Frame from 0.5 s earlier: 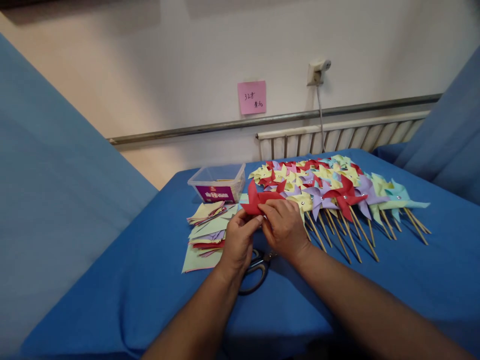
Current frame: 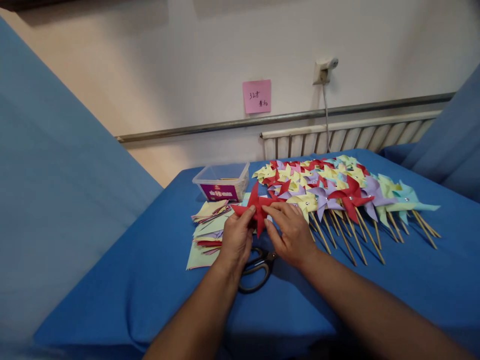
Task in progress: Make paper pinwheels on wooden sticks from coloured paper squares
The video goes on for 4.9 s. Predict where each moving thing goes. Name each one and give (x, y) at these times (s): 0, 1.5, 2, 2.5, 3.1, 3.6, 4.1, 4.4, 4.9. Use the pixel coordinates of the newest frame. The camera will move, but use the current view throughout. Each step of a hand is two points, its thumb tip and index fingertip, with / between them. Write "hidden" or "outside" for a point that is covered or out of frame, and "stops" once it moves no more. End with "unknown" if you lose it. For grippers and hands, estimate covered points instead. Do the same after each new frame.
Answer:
red paper pinwheel head: (257, 208) (263, 230) (266, 227) (265, 217) (274, 201) stops
wooden stick: hidden hidden hidden (245, 141) (290, 221) (284, 225) (284, 229) (284, 222) (284, 221)
left hand: (258, 207)/(257, 209) (273, 224)/(272, 226) (270, 228)/(271, 225) (264, 219)/(263, 217) (276, 205)/(274, 209) (274, 208)/(272, 214) stops

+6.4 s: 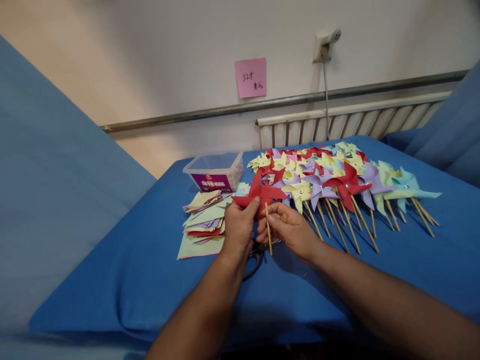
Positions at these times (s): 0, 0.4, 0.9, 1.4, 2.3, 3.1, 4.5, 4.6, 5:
red paper pinwheel head: (259, 195) (263, 194) (266, 193) stops
wooden stick: (269, 229) (270, 222) (271, 221) (271, 221) (271, 221) (273, 221) stops
left hand: (262, 198)/(258, 209) (264, 200)/(262, 206) (267, 201)/(264, 203) (267, 202)/(264, 204) (268, 202)/(264, 204) (269, 202)/(267, 207) (272, 203)/(270, 205) stops
right hand: (265, 215)/(264, 217) (266, 211)/(268, 213) (268, 209)/(269, 211) (267, 210)/(271, 212) stops

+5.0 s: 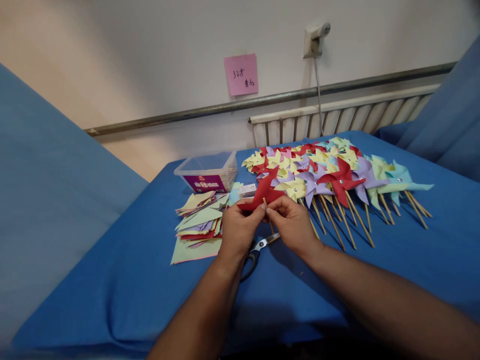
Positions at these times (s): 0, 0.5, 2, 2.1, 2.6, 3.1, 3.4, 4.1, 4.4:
red paper pinwheel head: (263, 194) (262, 195) (260, 195) (260, 195) (264, 200) (269, 205) stops
wooden stick: (269, 220) (269, 221) (266, 219) (266, 220) (263, 224) (268, 228) stops
left hand: (268, 204)/(264, 205) (268, 205)/(264, 205) (268, 206)/(263, 206) (267, 206)/(262, 206) (271, 207)/(266, 207) (275, 212)/(270, 213) stops
right hand: (263, 209)/(268, 212) (263, 209)/(267, 212) (260, 211)/(265, 213) (260, 213)/(263, 214) (272, 198)/(274, 188) (267, 202)/(275, 206) stops

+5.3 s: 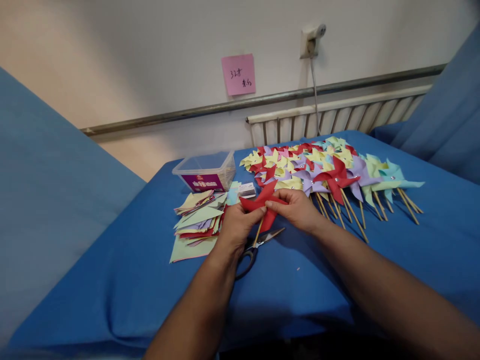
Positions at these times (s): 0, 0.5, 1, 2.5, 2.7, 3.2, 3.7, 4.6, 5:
red paper pinwheel head: (265, 203) (264, 202) (264, 202) (264, 201) (265, 202) (247, 194) (250, 190) (248, 189) (248, 184)
wooden stick: (259, 227) (258, 225) (258, 225) (260, 225) (261, 225) (250, 213) (253, 210) (252, 208) (255, 202)
left hand: (270, 209)/(267, 206) (269, 208)/(266, 205) (269, 207)/(267, 205) (269, 205)/(266, 205) (271, 208)/(267, 206) (252, 196)/(251, 203) (252, 194)/(250, 197) (253, 196)/(251, 200) (252, 197)/(249, 193)
right hand: (266, 204)/(271, 208) (265, 203)/(270, 207) (266, 203)/(270, 207) (265, 203)/(270, 205) (265, 203)/(271, 206) (250, 222)/(255, 220) (248, 220)/(257, 220) (248, 218)/(256, 217) (253, 211)/(262, 215)

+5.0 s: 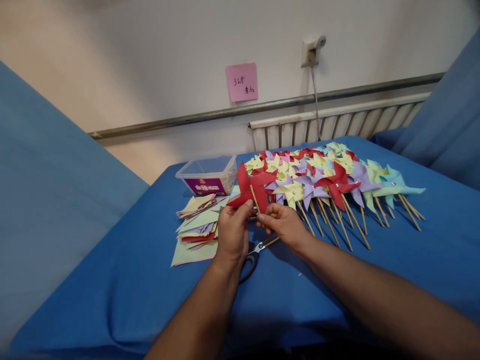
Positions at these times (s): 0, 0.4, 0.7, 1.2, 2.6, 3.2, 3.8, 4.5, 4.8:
red paper pinwheel head: (251, 188) (258, 187) (257, 184) (249, 193) (253, 205) stops
wooden stick: (257, 206) (261, 207) (259, 210) (254, 219) (256, 232) stops
left hand: (255, 201)/(252, 198) (241, 198)/(248, 191) (242, 195)/(238, 191) (249, 197)/(244, 195) (259, 204)/(256, 199) (262, 207)/(259, 201) stops
right hand: (256, 216)/(265, 219) (258, 211)/(264, 217) (258, 214)/(261, 220) (254, 223)/(256, 231) (260, 217)/(263, 211) (262, 215)/(266, 212) (264, 211)/(269, 208) (274, 203)/(267, 193) (269, 207)/(263, 198)

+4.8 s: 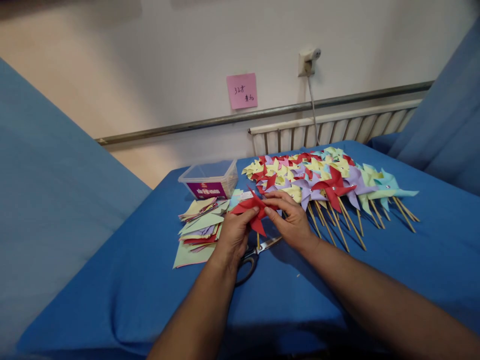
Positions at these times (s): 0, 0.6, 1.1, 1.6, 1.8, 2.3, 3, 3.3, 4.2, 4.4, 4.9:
red paper pinwheel head: (254, 209) (255, 206) (253, 210) (261, 209) (265, 204) (266, 204) (263, 207) (256, 205) stops
wooden stick: (258, 234) (256, 233) (257, 234) (262, 237) (268, 235) (273, 235) (268, 236) (260, 234) stops
left hand: (262, 207)/(259, 201) (261, 206)/(256, 198) (262, 207)/(259, 201) (264, 209)/(265, 205) (260, 208)/(263, 206) (265, 210)/(270, 206) (266, 208)/(267, 203) (260, 206)/(257, 202) (264, 207)/(265, 201) (262, 206)/(262, 200) (259, 206)/(258, 198)
right hand: (268, 209)/(262, 200) (273, 206)/(266, 196) (270, 209)/(261, 202) (265, 209)/(268, 209) (270, 204)/(274, 206) (272, 202)/(273, 202) (268, 206)/(269, 208) (271, 202)/(270, 205) (268, 200)/(269, 206) (273, 196)/(270, 204) (272, 195)/(273, 205)

